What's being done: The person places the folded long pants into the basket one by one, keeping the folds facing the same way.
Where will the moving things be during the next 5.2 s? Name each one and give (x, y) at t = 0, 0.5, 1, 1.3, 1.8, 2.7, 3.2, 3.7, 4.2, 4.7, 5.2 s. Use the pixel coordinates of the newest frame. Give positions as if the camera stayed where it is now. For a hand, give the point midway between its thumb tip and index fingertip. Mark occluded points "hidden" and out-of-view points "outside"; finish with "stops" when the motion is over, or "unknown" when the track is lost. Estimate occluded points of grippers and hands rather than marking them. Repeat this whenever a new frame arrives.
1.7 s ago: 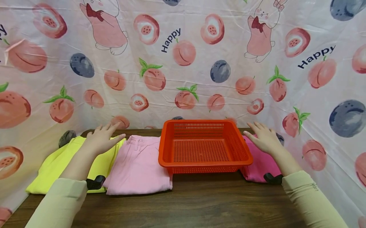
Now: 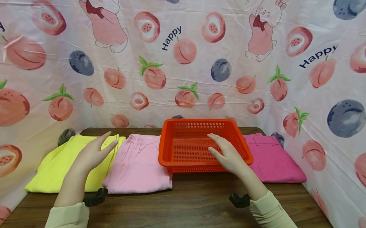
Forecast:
left hand: (109, 137) (108, 140) (111, 144) (115, 145) (114, 147) (116, 153) (120, 162) (119, 161) (119, 158) (116, 153) (113, 149)
right hand: (201, 141) (189, 151) (176, 163) (168, 175) (165, 183) (158, 183) (153, 182) (149, 179) stops

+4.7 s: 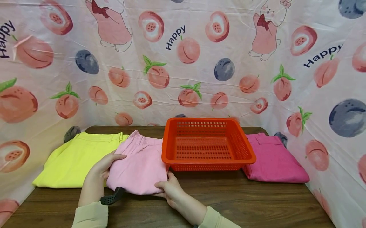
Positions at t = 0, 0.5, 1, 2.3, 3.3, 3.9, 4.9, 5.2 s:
light pink folded pants: (140, 163) (137, 161) (133, 159) (125, 151) (140, 141) (150, 140) (168, 142) (169, 143)
left hand: (120, 151) (117, 147) (113, 143) (102, 135) (114, 130) (123, 128) (140, 128) (136, 126)
right hand: (152, 178) (151, 176) (147, 174) (143, 168) (159, 152) (172, 143) (184, 135) (186, 135)

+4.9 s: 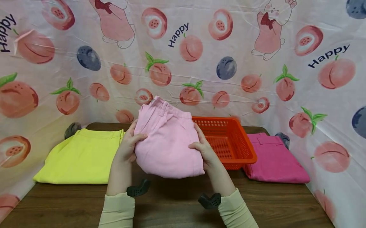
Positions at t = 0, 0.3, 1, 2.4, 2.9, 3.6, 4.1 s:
light pink folded pants: (169, 139) (170, 141) (180, 144) (196, 136) (199, 129) (196, 127) (199, 129)
left hand: (141, 125) (138, 123) (148, 121) (166, 118) (165, 115) (167, 113) (163, 113)
right hand: (184, 134) (187, 133) (195, 130) (211, 122) (228, 121) (220, 125) (216, 124)

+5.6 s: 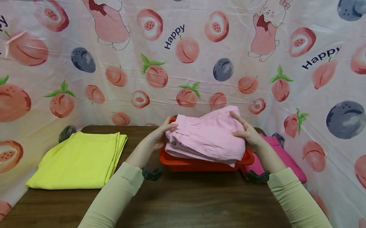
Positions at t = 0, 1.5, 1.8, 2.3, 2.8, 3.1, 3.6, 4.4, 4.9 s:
light pink folded pants: (207, 136) (207, 139) (207, 139) (206, 142) (205, 144) (204, 144) stops
left hand: (168, 120) (178, 134) (178, 135) (177, 138) (178, 141) (177, 144) (177, 144) (182, 154) (183, 152)
right hand: (223, 122) (221, 133) (221, 132) (218, 136) (217, 139) (217, 142) (213, 145) (209, 151) (209, 153)

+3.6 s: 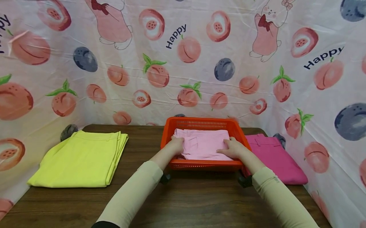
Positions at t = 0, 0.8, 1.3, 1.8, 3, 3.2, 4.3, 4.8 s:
left hand: (177, 144) (183, 154) (183, 152) (181, 153) (183, 149) (184, 148) (197, 145) (205, 146)
right hand: (213, 145) (210, 151) (210, 153) (211, 153) (210, 150) (211, 146) (225, 141) (233, 142)

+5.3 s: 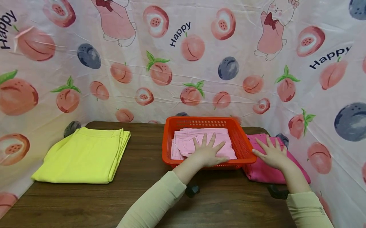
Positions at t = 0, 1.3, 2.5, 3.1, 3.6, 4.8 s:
magenta folded pants: (272, 168) (272, 168) (272, 168) (272, 168) (274, 168) (277, 174)
right hand: (247, 144) (274, 160) (281, 160) (288, 163) unknown

